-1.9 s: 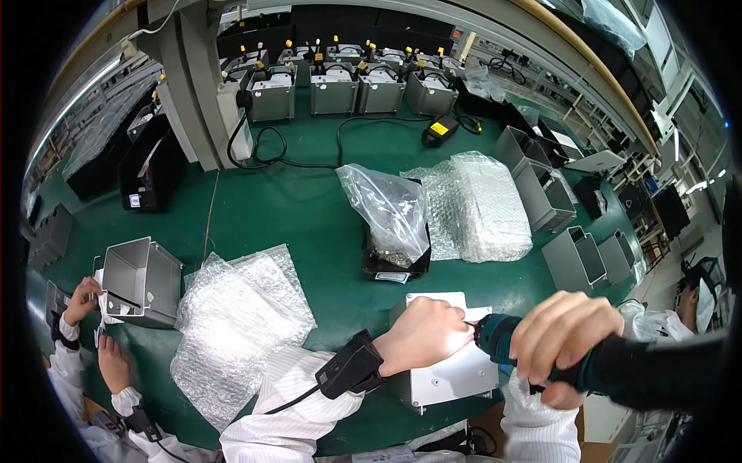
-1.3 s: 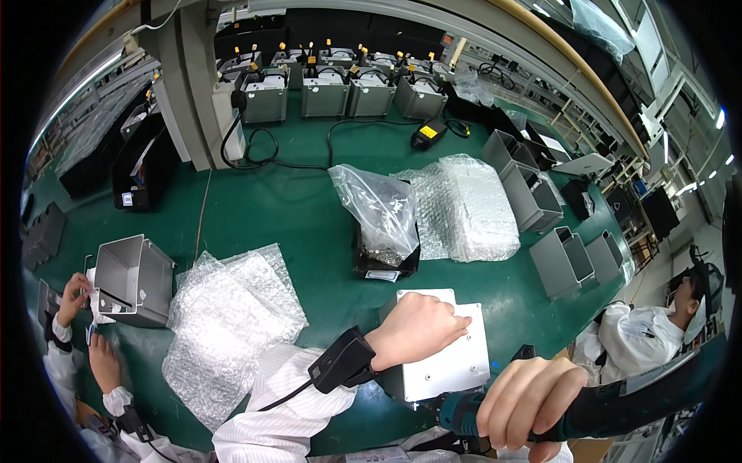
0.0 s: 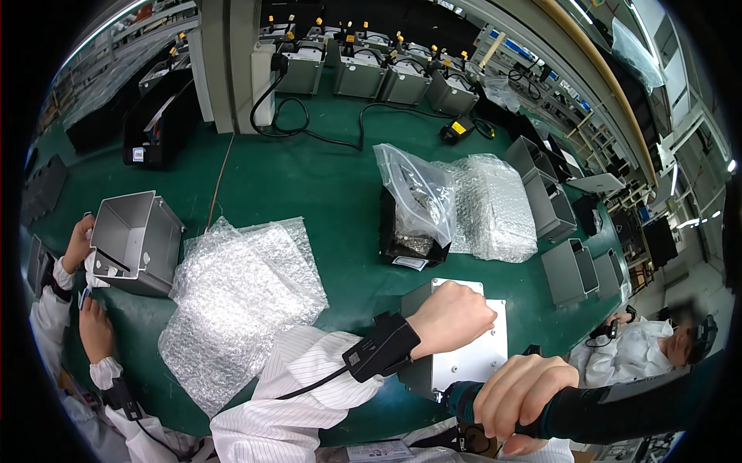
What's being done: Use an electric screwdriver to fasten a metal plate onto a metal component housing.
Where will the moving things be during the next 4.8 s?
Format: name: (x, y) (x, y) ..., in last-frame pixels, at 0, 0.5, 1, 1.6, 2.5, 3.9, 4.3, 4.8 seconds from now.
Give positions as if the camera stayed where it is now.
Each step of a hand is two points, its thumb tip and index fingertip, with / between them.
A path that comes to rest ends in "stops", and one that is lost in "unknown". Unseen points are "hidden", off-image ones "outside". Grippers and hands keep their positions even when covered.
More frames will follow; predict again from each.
teal and black electric screwdriver: (568, 411) (569, 407) (574, 408) (636, 381) (617, 375) (609, 372) (605, 372) (554, 312)
left hand: (486, 325)/(481, 320) (483, 325)/(478, 320) (483, 326)/(478, 321) (487, 328)/(487, 320) (476, 329)/(481, 321) (476, 327)/(480, 319) (475, 327)/(478, 319) (409, 259)/(409, 261)
right hand: (497, 449)/(532, 417) (503, 447)/(533, 413) (513, 447)/(533, 420) (612, 422)/(624, 397) (576, 397)/(592, 380) (567, 395)/(585, 377) (552, 397)/(568, 380) (538, 384)/(541, 367)

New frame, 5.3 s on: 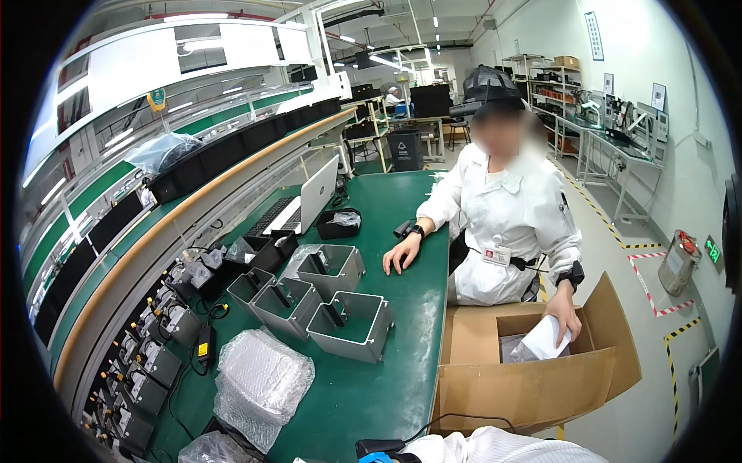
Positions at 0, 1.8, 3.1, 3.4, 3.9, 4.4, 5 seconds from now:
teal and black electric screwdriver: hidden hidden outside (181, 457) (184, 458) (181, 457) outside

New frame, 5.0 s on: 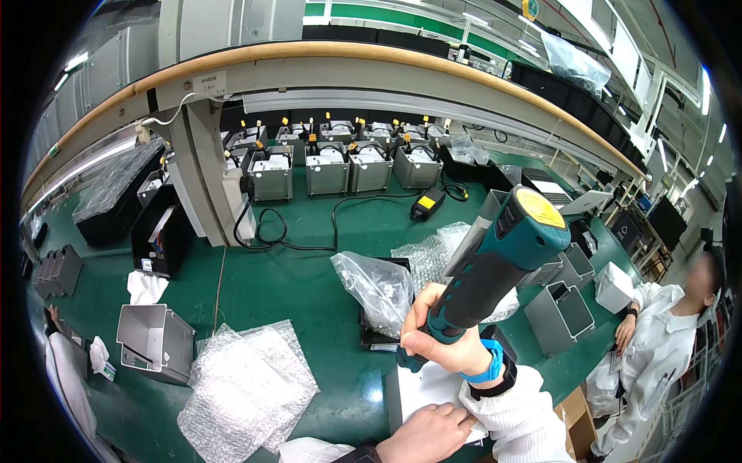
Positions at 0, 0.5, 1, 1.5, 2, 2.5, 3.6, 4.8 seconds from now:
teal and black electric screwdriver: (470, 295) (463, 292) (463, 288) (412, 283) (395, 261) (448, 313) (504, 346) (504, 346)
left hand: (465, 435)/(465, 428) (470, 445)/(470, 425) (468, 446)/(473, 420) (461, 449)/(462, 428) (449, 439)/(454, 416) (444, 436)/(455, 411) (452, 442)/(461, 415) (450, 444)/(458, 415)
right hand: (399, 340)/(417, 323) (396, 339)/(419, 323) (397, 331)/(414, 326) (380, 334)/(393, 324) (381, 342)/(387, 329) (472, 341)/(486, 320) (604, 432)/(610, 431) (504, 389)/(504, 370)

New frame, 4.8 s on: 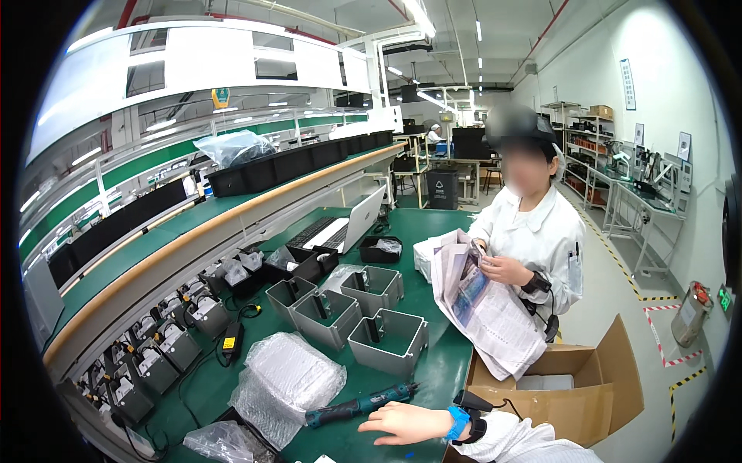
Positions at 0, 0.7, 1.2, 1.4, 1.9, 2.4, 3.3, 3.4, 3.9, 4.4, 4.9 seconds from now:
left hand: outside outside outside outside outside outside outside outside outside (210, 448)/(210, 445) (220, 437)/(212, 431)
right hand: (378, 443)/(363, 432) (439, 294)/(449, 267) (427, 353)/(429, 346) (429, 355)/(429, 350) (422, 361)/(424, 358) (421, 360)/(423, 358) (421, 360)/(423, 358) (418, 362)/(420, 360) (428, 356)/(429, 355) stops

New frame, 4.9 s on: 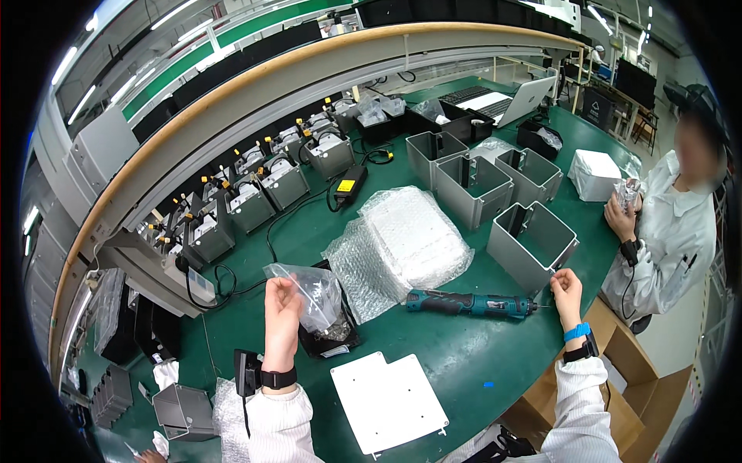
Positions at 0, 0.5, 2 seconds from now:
teal and black electric screwdriver: (471, 304) (471, 304) (464, 280)
left hand: (297, 295)/(291, 287) (289, 356)/(281, 337) (410, 417)/(413, 392)
right hand: (553, 279)/(554, 279) (539, 296)/(544, 288) (407, 323)/(426, 285)

